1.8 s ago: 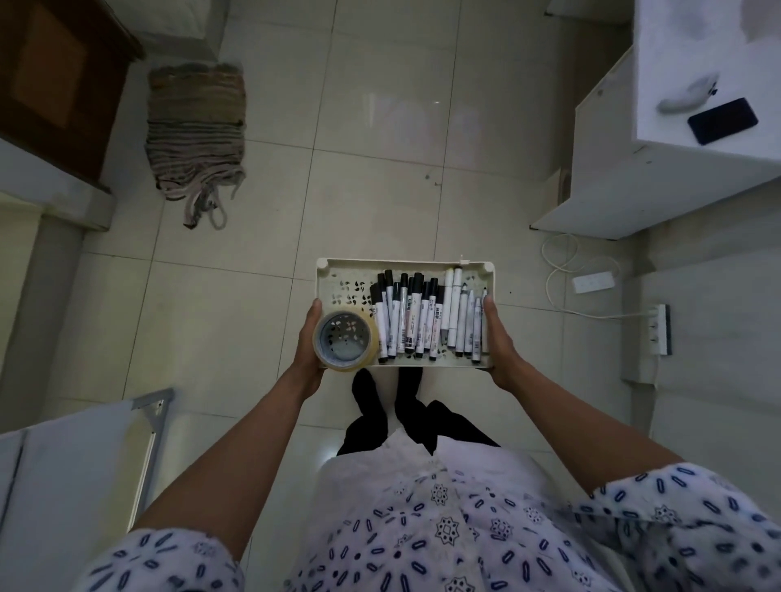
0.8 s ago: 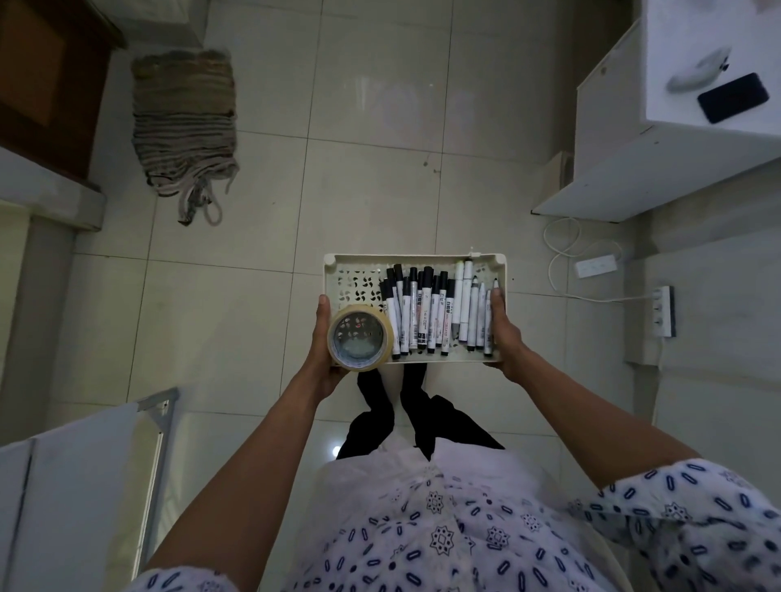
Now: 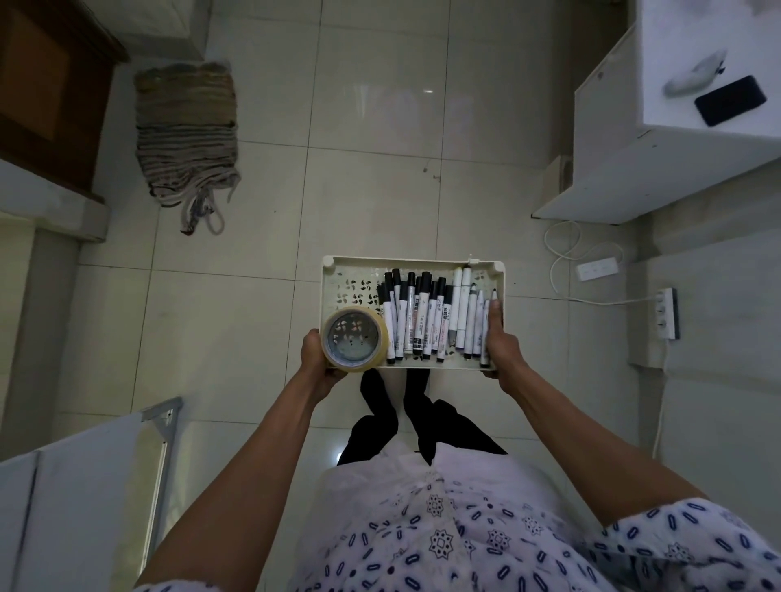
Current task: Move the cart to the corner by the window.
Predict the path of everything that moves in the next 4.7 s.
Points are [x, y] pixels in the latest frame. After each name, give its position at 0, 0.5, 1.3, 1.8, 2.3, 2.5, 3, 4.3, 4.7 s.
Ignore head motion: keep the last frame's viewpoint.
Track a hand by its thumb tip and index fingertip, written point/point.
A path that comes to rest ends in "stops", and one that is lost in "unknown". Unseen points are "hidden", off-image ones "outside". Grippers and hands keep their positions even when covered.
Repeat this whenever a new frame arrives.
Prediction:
white tiered plastic cart: [412, 314] [417, 298] [429, 207] [417, 134] [427, 53] [429, 16] outside outside outside
left hand: [328, 334]/[347, 333] [336, 324]/[346, 324] [340, 235]/[345, 232] [328, 161]/[336, 151] [340, 76]/[353, 65] [342, 43]/[355, 33] outside outside outside
right hand: [496, 298]/[474, 338] [506, 278]/[487, 326] [532, 173]/[497, 228] [521, 100]/[493, 168] [528, 5]/[494, 92] outside/[492, 56] outside outside outside

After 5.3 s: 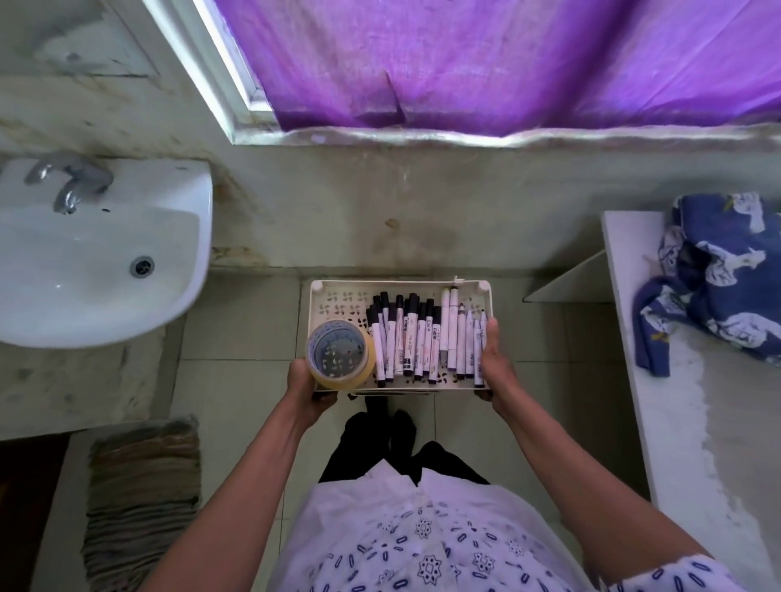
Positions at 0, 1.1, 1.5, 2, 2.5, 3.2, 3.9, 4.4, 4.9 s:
white tiered plastic cart: [399, 337] [415, 212] [418, 198] [419, 200] [420, 200] [414, 210] [416, 209] [420, 207] [421, 201]
left hand: [322, 366]/[331, 359] [348, 240]/[357, 231] [353, 222]/[363, 215] [355, 223]/[363, 217] [358, 221]/[363, 221] [356, 215]/[366, 223] [359, 210]/[359, 228] [356, 208]/[358, 229] [364, 204]/[364, 219]
right hand: [493, 316]/[459, 349] [496, 186]/[471, 243] [493, 176]/[469, 232] [492, 177]/[469, 229] [492, 178]/[466, 224] [489, 200]/[463, 240] [489, 198]/[467, 227] [491, 198]/[468, 224] [496, 191]/[474, 220]

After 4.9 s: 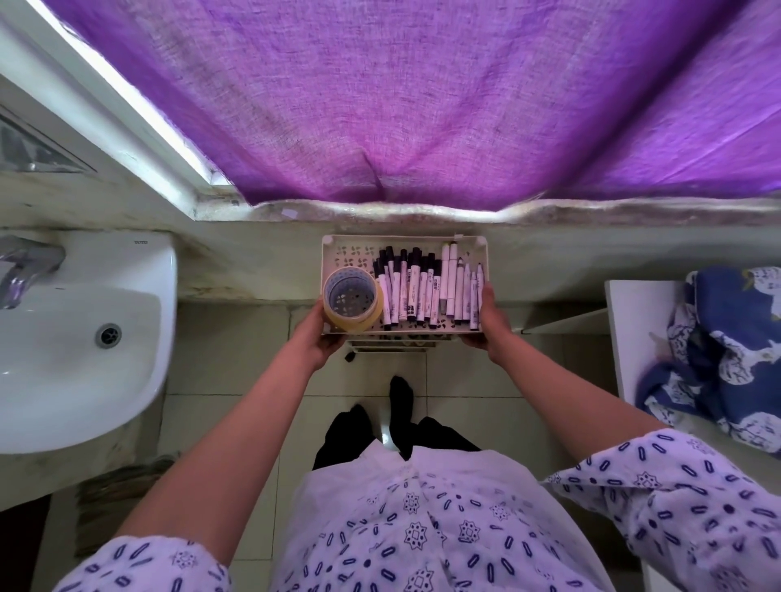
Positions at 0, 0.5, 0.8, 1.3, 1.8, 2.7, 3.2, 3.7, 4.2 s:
left hand: [339, 296]/[340, 309] [335, 299]/[339, 309] [334, 300]/[338, 310] [335, 298]/[339, 310] [332, 301]/[337, 311] [323, 314]/[330, 327] [327, 317]/[333, 323] [325, 314]/[334, 321] [325, 316]/[339, 318]
right hand: [487, 282]/[463, 304] [488, 282]/[467, 307] [488, 281]/[466, 307] [489, 280]/[460, 307] [488, 282]/[460, 312] [491, 299]/[467, 319] stops

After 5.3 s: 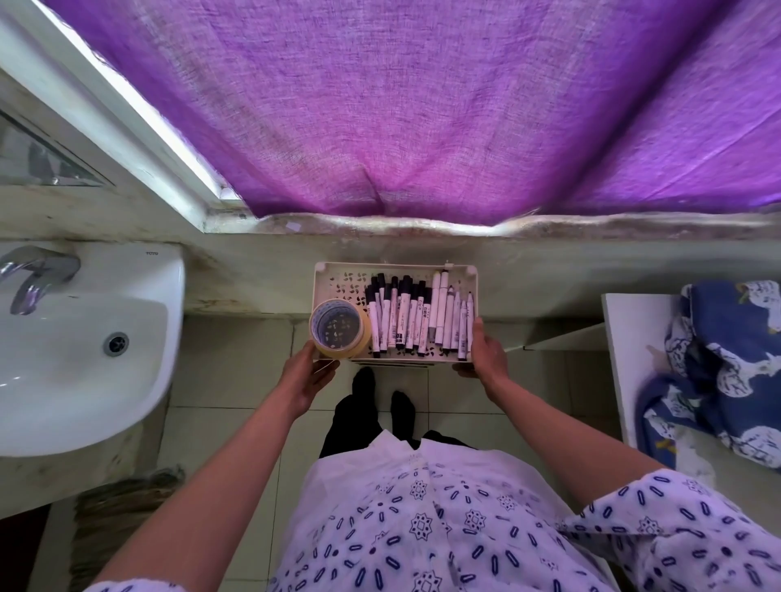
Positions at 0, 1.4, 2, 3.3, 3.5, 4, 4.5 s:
left hand: [323, 341]/[332, 349] [322, 326]/[331, 337] [321, 335]/[329, 345] [318, 352]/[322, 358] [319, 353]/[323, 357] [306, 362]/[313, 370] [302, 401]/[307, 403]
right hand: [477, 319]/[456, 344] [485, 310]/[469, 335] [486, 319]/[466, 342] [482, 335]/[465, 349] [480, 337]/[467, 349] [487, 345]/[476, 363] [444, 395]/[445, 394]

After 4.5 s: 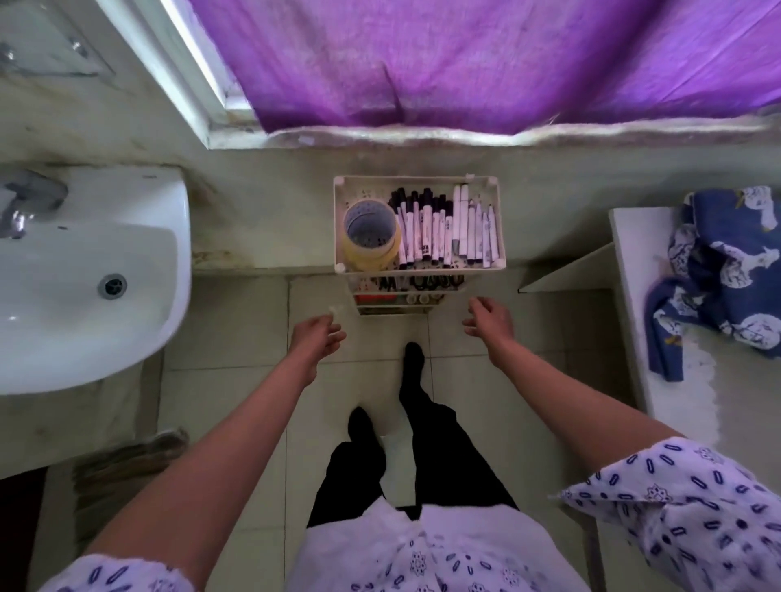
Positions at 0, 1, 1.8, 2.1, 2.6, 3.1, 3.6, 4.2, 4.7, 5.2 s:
white tiered plastic cart: [415, 239] [415, 239] [399, 277] stops
left hand: [332, 317]/[336, 321] [366, 340]/[367, 339] [358, 330]/[355, 330] [352, 321]/[346, 315] [358, 322]/[351, 313] [355, 327]/[347, 318] [359, 317]/[351, 310] [360, 316]/[355, 307] [360, 324]/[357, 320] [388, 331]/[385, 325]
right hand: [474, 301]/[473, 304] [418, 336]/[421, 333] [402, 322]/[402, 318] [407, 324]/[406, 319] [391, 322]/[391, 314] [379, 321]/[376, 314] [374, 318]/[373, 313] [372, 317]/[369, 311] [385, 320]/[379, 313] [416, 328]/[414, 319]

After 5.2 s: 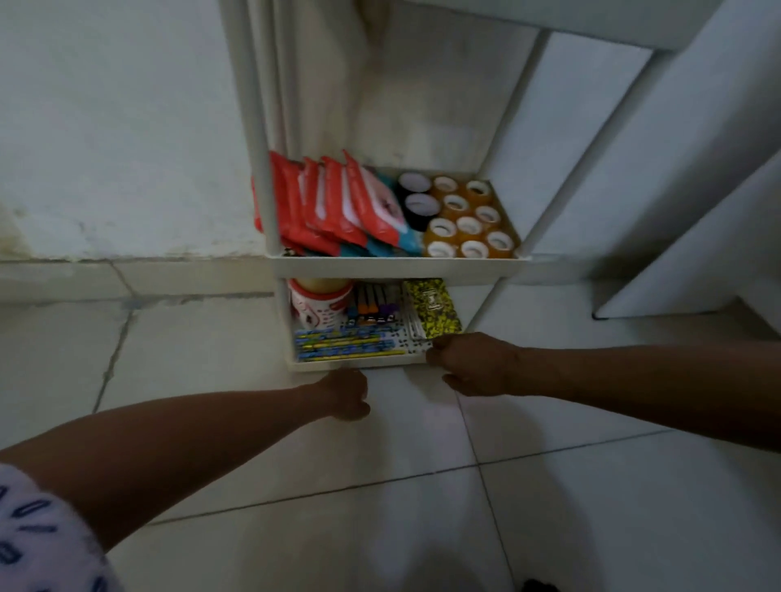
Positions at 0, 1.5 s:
white tiered plastic cart: [390, 244] [361, 248]
right hand: [445, 373]/[432, 355] [461, 384]/[474, 343]

